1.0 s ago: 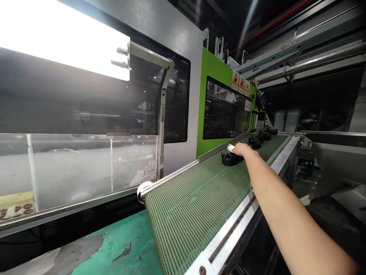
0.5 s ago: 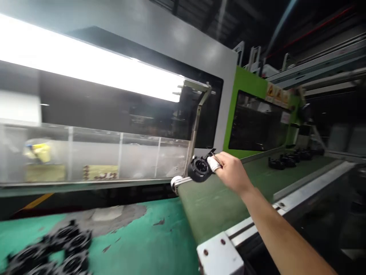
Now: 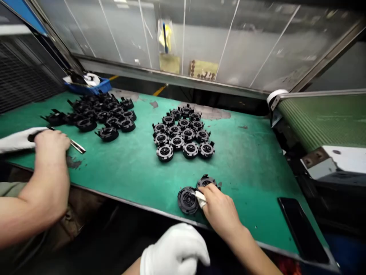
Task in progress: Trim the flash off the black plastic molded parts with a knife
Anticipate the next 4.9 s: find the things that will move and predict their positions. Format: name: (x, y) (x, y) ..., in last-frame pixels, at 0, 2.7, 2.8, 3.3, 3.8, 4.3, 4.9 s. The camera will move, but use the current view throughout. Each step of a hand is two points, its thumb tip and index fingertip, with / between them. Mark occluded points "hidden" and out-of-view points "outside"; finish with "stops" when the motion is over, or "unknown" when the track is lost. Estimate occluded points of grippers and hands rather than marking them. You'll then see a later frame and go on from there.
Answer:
black round plastic molded part: (188, 200) hidden (200, 188) (200, 196) (193, 197) (185, 189) (185, 197)
small metal trimming knife: (194, 192) hidden (214, 193) (215, 207) (239, 190) (212, 193) (221, 174)
left hand: (204, 260)/(209, 261) (185, 179)/(184, 164) (195, 197)/(194, 168) (205, 210)/(202, 180) (190, 209)/(200, 179) (194, 206)/(178, 173) (187, 208)/(188, 180)

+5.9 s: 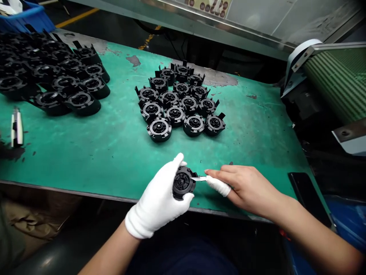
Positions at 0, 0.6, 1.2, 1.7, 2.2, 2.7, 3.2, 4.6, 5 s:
small metal trimming knife: (202, 179) (220, 165) (202, 186) (200, 185) (200, 186) (201, 185) (200, 185) (201, 175) (196, 185)
left hand: (188, 191)/(183, 156) (179, 199)/(184, 161) (201, 200)/(188, 161) (203, 200)/(188, 162) (203, 198)/(189, 163) (204, 196)/(188, 164) (196, 206)/(190, 155) (200, 195)/(182, 160) (199, 191)/(182, 158)
right hand: (218, 184)/(206, 175) (239, 176)/(225, 167) (224, 196)/(205, 181) (221, 196)/(205, 180) (220, 196)/(205, 181) (219, 200)/(207, 182) (215, 193)/(203, 186) (217, 187)/(203, 181) (211, 199)/(202, 200)

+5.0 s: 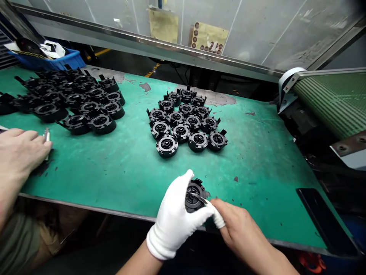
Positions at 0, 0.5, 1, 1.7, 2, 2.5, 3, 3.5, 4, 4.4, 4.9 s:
black round plastic molded part: (193, 196) (194, 195) (195, 196) (195, 195) (195, 195) (196, 193) (196, 201) (203, 199) stops
small metal trimming knife: (203, 201) (205, 197) (207, 196) (208, 191) (205, 188) (209, 198) (208, 191) (216, 200) (214, 212) (215, 212) (214, 175)
left hand: (207, 207)/(189, 173) (208, 210)/(191, 174) (209, 212)/(192, 175) (209, 210)/(193, 174) (208, 209)/(193, 174) (209, 208)/(193, 174) (206, 214)/(188, 183) (213, 217)/(196, 179) (217, 219)/(200, 182) (219, 220)/(200, 183) (211, 252)/(191, 209)
right hand: (219, 216)/(210, 217) (226, 212)/(215, 213) (233, 206)/(226, 211) (225, 195)/(213, 193) (225, 190)/(213, 188) (231, 214)/(213, 204) (216, 200)/(205, 192) (240, 215)/(220, 198) (238, 233)/(217, 212) (239, 235)/(218, 213) (225, 196)/(213, 182)

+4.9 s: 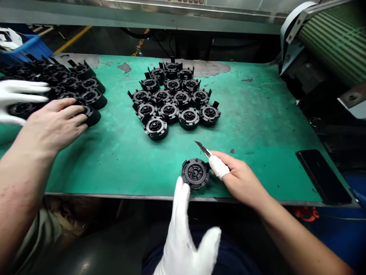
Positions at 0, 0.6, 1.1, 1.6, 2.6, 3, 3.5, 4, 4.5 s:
small metal trimming knife: (205, 150) (211, 183) (205, 186) (206, 174) (205, 174) (211, 180) (217, 175) (207, 179) (213, 173)
left hand: (205, 218)/(182, 184) (211, 191)/(194, 157) (212, 189)/(192, 162) (209, 185)/(194, 167) (208, 185)/(191, 165) (212, 184)/(192, 169) (211, 185)/(192, 169) (199, 193)/(194, 155) (202, 192)/(193, 157)
right hand: (216, 169)/(204, 157) (231, 200)/(212, 183) (228, 203)/(212, 185) (220, 181)/(211, 172) (222, 179)/(211, 168) (228, 187)/(216, 176) (231, 185)/(221, 176) (225, 181)/(213, 175) (233, 179)/(217, 172)

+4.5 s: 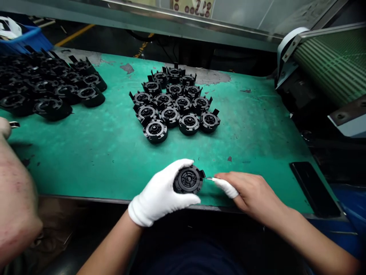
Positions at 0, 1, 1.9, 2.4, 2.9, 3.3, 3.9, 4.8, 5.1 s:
black round plastic molded part: (188, 180) (192, 184) (188, 180) (182, 178) stops
small metal trimming knife: (210, 180) (208, 197) (221, 180) (200, 178) (197, 175) (195, 175) (202, 176) (194, 189) (194, 187)
left hand: (199, 200)/(192, 163) (207, 199)/(189, 167) (186, 188)/(187, 158) (193, 185)/(179, 156) (190, 185)/(180, 158) (191, 185)/(180, 158) (187, 188)/(179, 159) (191, 192)/(183, 158) (191, 192)/(185, 158)
right hand: (230, 187)/(215, 179) (231, 215)/(209, 197) (238, 195)/(220, 187) (213, 180)/(203, 176) (217, 177)/(202, 170) (212, 180)/(200, 172) (217, 185)/(205, 179) (219, 198)/(197, 188) (219, 196)/(197, 185)

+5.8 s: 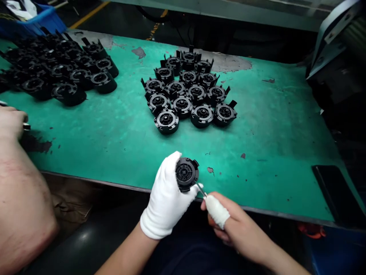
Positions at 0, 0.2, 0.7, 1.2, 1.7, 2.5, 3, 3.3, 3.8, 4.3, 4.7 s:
black round plastic molded part: (186, 173) (187, 172) (187, 173) (180, 174) (175, 173) (174, 173) (202, 227) (201, 207) (202, 204) (202, 199) (206, 213)
small metal trimming knife: (202, 192) (194, 198) (190, 204) (262, 173) (194, 183) (194, 173) (233, 232) (228, 208) (209, 203) (209, 200) (215, 193)
left hand: (199, 182)/(181, 154) (197, 180)/(181, 154) (202, 183)/(179, 157) (175, 180)/(173, 152) (187, 184)/(172, 151) (187, 182)/(172, 152) (196, 239)/(191, 189) (198, 203)/(200, 188) (200, 206)/(198, 186) (199, 205)/(200, 187) (194, 216)/(189, 186)
right hand: (209, 200)/(204, 209) (196, 219)/(188, 224) (195, 211)/(185, 224) (261, 188)/(245, 183) (210, 189)/(197, 179) (213, 180)/(200, 170) (205, 247)/(200, 214) (227, 228)/(214, 209) (218, 208)/(213, 226) (216, 206)/(210, 220) (218, 217)/(211, 197)

